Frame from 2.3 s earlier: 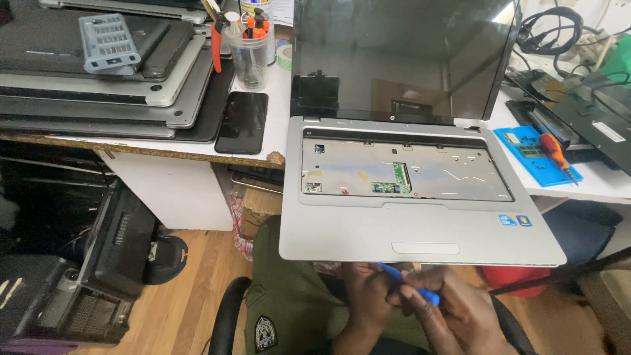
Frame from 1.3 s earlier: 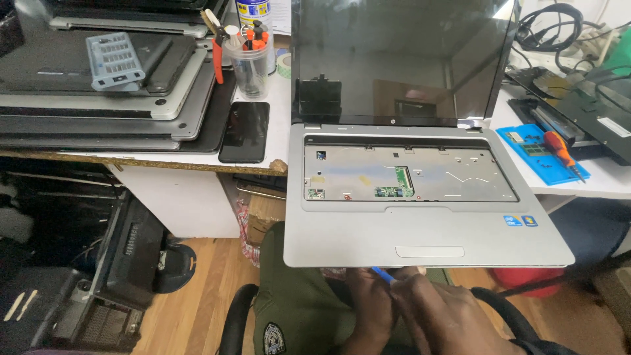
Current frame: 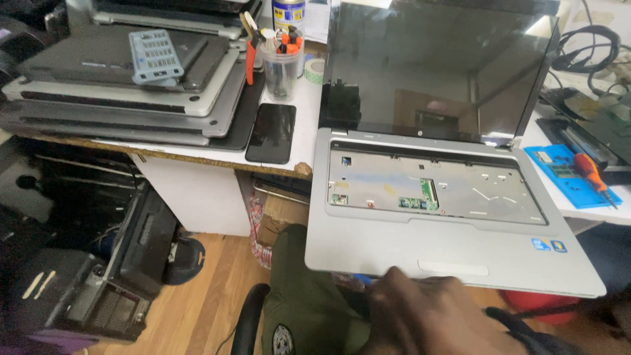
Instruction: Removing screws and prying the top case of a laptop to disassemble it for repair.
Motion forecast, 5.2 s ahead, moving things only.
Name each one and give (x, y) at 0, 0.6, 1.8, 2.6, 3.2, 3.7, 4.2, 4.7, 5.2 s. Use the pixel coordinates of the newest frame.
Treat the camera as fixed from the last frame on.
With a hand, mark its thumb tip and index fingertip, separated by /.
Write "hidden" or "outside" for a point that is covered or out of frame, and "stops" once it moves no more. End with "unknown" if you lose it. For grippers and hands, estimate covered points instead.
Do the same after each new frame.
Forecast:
blue plastic pry tool: (367, 281) (410, 282) (421, 279) (403, 273) (385, 270) (390, 271) (430, 242) (478, 207) (460, 198)
left hand: (380, 287)/(393, 281) (442, 282)/(430, 268) (435, 272)/(406, 278) (381, 258)/(393, 254) (401, 309)/(391, 317) unknown
right hand: (375, 310)/(382, 304) (421, 312)/(420, 301) (426, 288)/(426, 290) (427, 306)/(429, 299) (403, 301)/(398, 284) (392, 298)/(388, 277) (394, 282)/(379, 279) (484, 258)/(459, 211) (471, 280)/(454, 201)

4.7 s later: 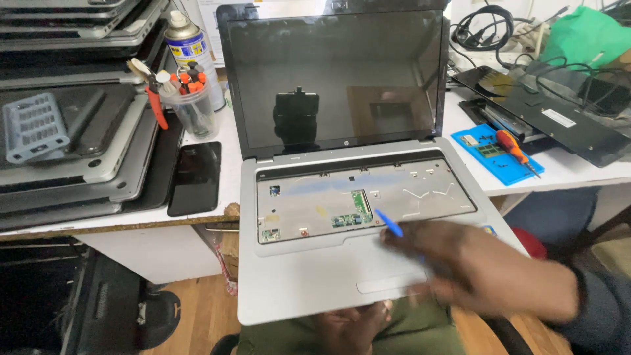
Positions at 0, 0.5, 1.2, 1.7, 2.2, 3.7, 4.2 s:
silver and black HP laptop: (355, 173) (355, 170) (355, 171) (354, 172) (352, 171) (380, 211) (372, 198)
blue plastic pry tool: (396, 231) (386, 218) (391, 213) (396, 212) (397, 202) (505, 226) (538, 186)
left hand: (388, 297)/(370, 296) (389, 306)/(378, 301) (384, 300)/(362, 278) (283, 317)/(257, 266) (297, 306)/(259, 252) (238, 270)/(263, 257) (246, 253)/(247, 220)
right hand: (410, 285)/(381, 238) (413, 302)/(379, 223) (416, 296)/(381, 219) (420, 294)/(385, 221) (426, 279)/(385, 214) (516, 290)/(494, 251) (527, 246)/(512, 205)

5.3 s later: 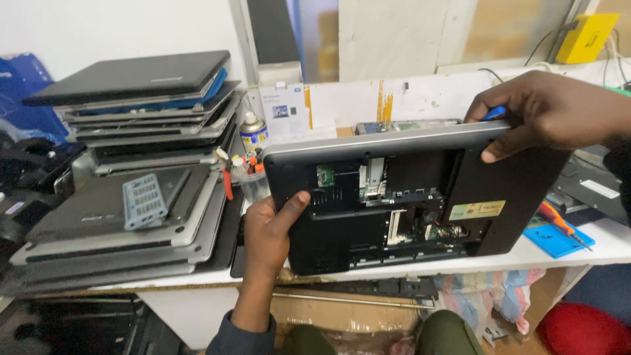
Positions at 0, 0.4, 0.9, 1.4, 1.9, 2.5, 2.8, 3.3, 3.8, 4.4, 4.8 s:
silver and black HP laptop: (409, 202) (399, 194) (393, 187) (390, 186) (387, 189) (364, 198) (354, 200) (378, 201) (379, 194) (373, 198) (376, 204)
blue plastic pry tool: (496, 112) (472, 106) (459, 103) (445, 100) (606, 135) (515, 234) (508, 241) stops
orange and red screwdriver: (560, 222) (560, 222) (560, 222) (560, 222) (560, 222) (560, 222) (555, 214) (545, 207) (519, 130) (349, 132) (339, 140)
left hand: (304, 195)/(308, 202) (303, 181)/(308, 172) (301, 173)/(306, 166) (301, 171)/(306, 167) (299, 164)/(302, 164) (297, 167)/(300, 171) (293, 170)/(296, 173) (301, 182)/(302, 189) (309, 180)/(302, 186) (268, 167)/(301, 152) (283, 181)/(302, 164)
right hand: (485, 164)/(475, 146) (467, 149)/(451, 136) (454, 142)/(440, 128) (446, 135)/(438, 116) (601, 146)/(591, 137) (522, 252)/(510, 238) (559, 220)/(553, 207) (540, 208)/(548, 203) (498, 125)/(498, 99) (351, 134)/(344, 116) (342, 140)/(332, 132)

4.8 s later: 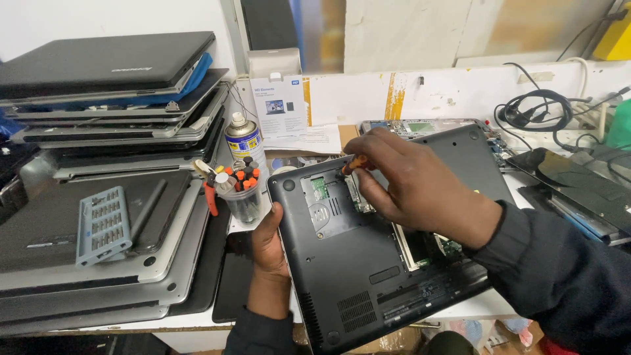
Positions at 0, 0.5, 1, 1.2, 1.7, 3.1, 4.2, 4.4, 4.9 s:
left hand: (279, 205)/(303, 181) (289, 211)/(300, 185) (287, 209)/(302, 190) (287, 209)/(305, 192) (288, 208)/(303, 191) (288, 208)/(300, 188) (288, 208)/(300, 190) (287, 209)/(301, 192) (310, 186)/(288, 157)
right hand: (360, 169)/(346, 157) (362, 172)/(336, 168) (348, 181)/(343, 171) (378, 177)/(331, 185) (357, 172)/(326, 172) (354, 178)/(341, 176) (368, 169)/(342, 170) (373, 173)/(347, 176) (352, 166)/(334, 167)

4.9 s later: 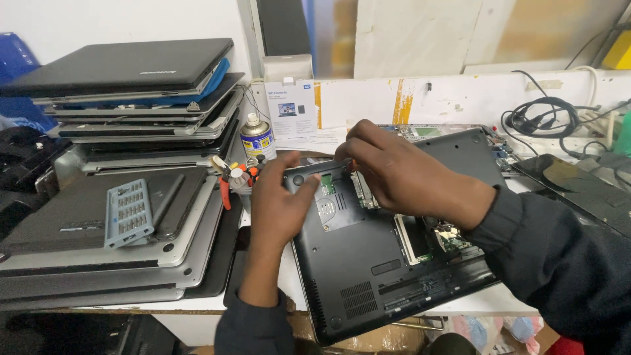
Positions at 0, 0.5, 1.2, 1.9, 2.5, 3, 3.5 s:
left hand: (319, 182)/(299, 156) (332, 190)/(332, 160) (332, 190)/(334, 158) (332, 190)/(333, 159) (325, 181)/(323, 164) stops
right hand: (358, 163)/(342, 164) (361, 169)/(353, 170) (366, 166)/(358, 169) (361, 166)/(348, 166) (358, 163)/(350, 165) stops

